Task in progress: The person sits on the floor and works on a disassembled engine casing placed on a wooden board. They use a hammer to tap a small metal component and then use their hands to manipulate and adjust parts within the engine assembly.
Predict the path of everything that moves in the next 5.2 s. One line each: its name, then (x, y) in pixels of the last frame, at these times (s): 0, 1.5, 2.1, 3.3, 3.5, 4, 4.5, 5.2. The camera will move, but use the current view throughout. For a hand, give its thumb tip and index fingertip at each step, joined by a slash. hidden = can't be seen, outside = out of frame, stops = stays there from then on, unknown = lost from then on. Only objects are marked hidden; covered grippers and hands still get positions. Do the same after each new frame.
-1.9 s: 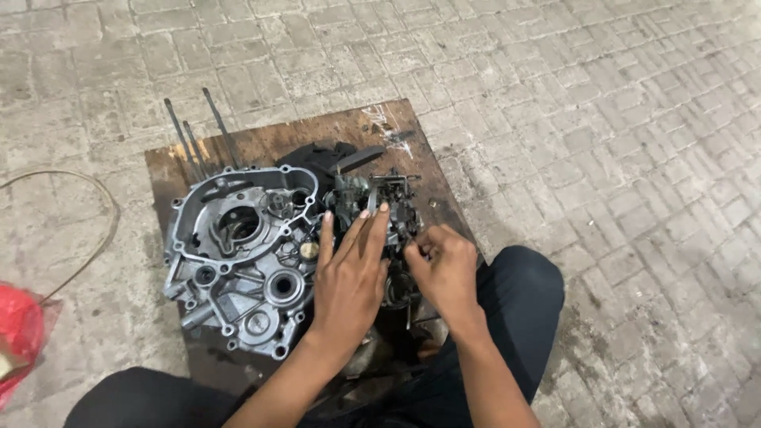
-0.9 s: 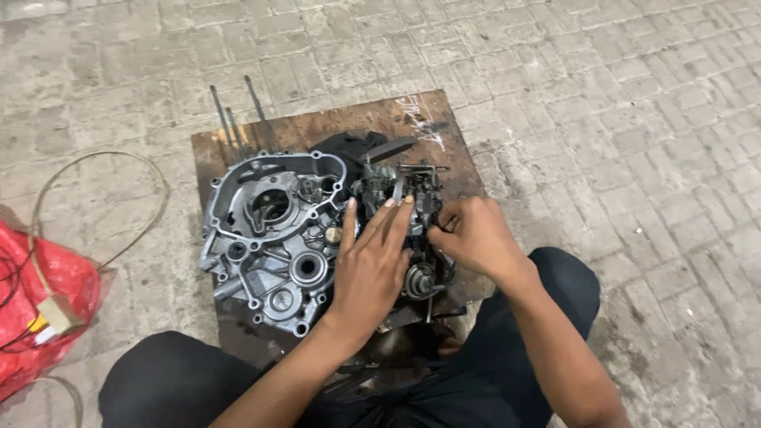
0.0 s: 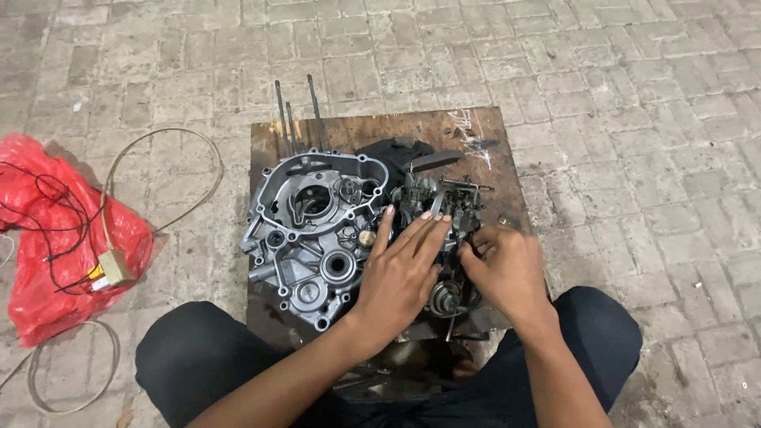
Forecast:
right hand: (469, 251)/(476, 248) (466, 255)/(472, 251) (469, 256)/(476, 258) (463, 212)/(465, 211) (450, 212)/(452, 214) (447, 199)/(453, 204) (444, 206)/(449, 215) (443, 195)/(446, 206)

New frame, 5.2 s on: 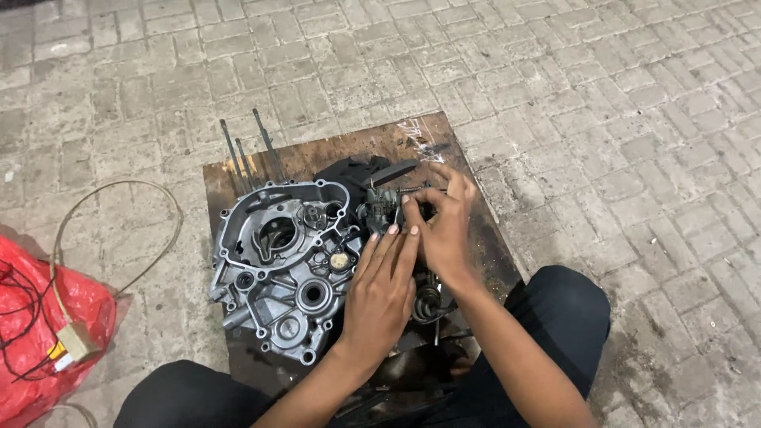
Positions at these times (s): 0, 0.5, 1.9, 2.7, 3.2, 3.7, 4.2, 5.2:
grey metal carburetor assembly: (402, 241) (401, 243) (401, 240) (400, 228) (393, 217) (398, 211) (411, 210) (399, 236)
left hand: (406, 281)/(412, 229) (405, 280)/(412, 230) (445, 308)/(451, 299) (448, 275)/(447, 274) (451, 257)/(445, 246) (453, 243)/(462, 228) (471, 213)/(466, 195) (420, 290)/(403, 295)
right hand: (403, 201)/(408, 211) (405, 202)/(411, 213) (457, 249)/(456, 250) (447, 245)/(443, 247) (437, 211)/(421, 212) (428, 202)/(413, 201) (432, 194)/(433, 195) (403, 237)/(424, 217)

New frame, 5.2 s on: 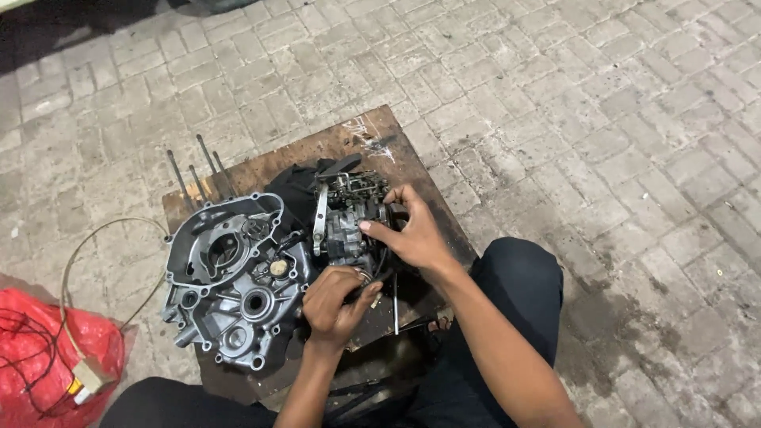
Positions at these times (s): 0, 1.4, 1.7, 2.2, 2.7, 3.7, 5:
grey metal carburetor assembly: (357, 228) (359, 235) (361, 234) (361, 225) (374, 229) stops
short brown metal tool bit: hidden (421, 271) (433, 261) (423, 254) (412, 254) (426, 257) (429, 259)
left hand: (378, 277)/(363, 283) (364, 251)/(340, 197) (368, 249)/(347, 199) (374, 245)/(361, 215) (380, 263)/(380, 245) (405, 262)/(406, 251) (413, 263)/(410, 254)
right hand: (363, 228)/(386, 206) (428, 282)/(434, 266) (440, 276)/(442, 266) (424, 261)/(415, 256) (417, 276)/(418, 271) (428, 262)/(425, 255) (431, 252)/(438, 255)

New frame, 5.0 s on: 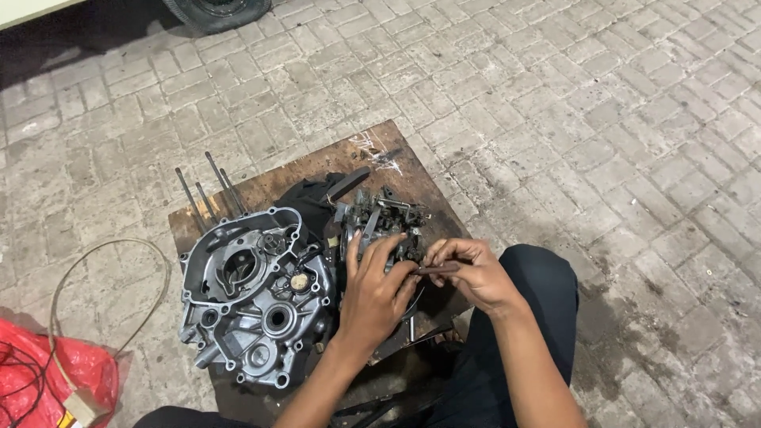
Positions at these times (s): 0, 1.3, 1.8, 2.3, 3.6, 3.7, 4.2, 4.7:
short brown metal tool bit: (436, 270) (422, 266) (428, 271) (431, 263) (438, 251) (431, 255) stops
left hand: (417, 275)/(414, 266) (410, 274)/(409, 268) (403, 283)/(408, 255) stops
right hand: (433, 263)/(440, 265) (426, 264)/(422, 272) (424, 274)/(421, 267) (421, 268)/(424, 262) (423, 255)/(434, 241) (417, 261)/(427, 250) (420, 264)/(435, 263) (423, 263)/(441, 265)

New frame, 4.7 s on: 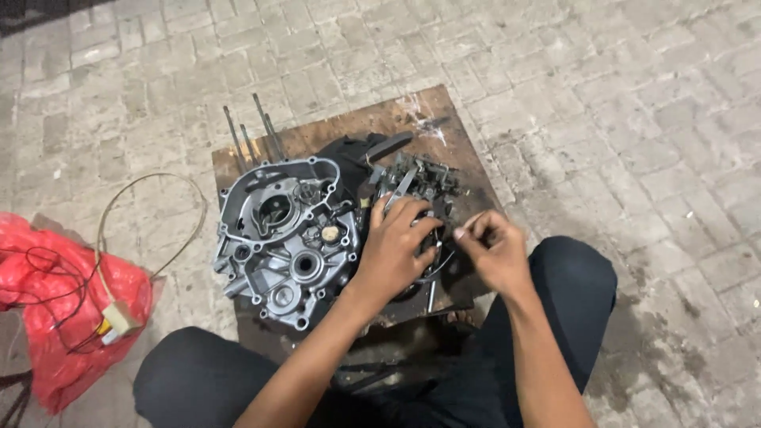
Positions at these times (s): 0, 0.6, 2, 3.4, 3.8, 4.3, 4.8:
right hand: (457, 237)/(476, 241) (459, 239)/(473, 244) (455, 237)/(462, 247) (463, 231)/(461, 233) (468, 227)/(467, 227) (459, 239)/(460, 232) (459, 237)/(460, 231)

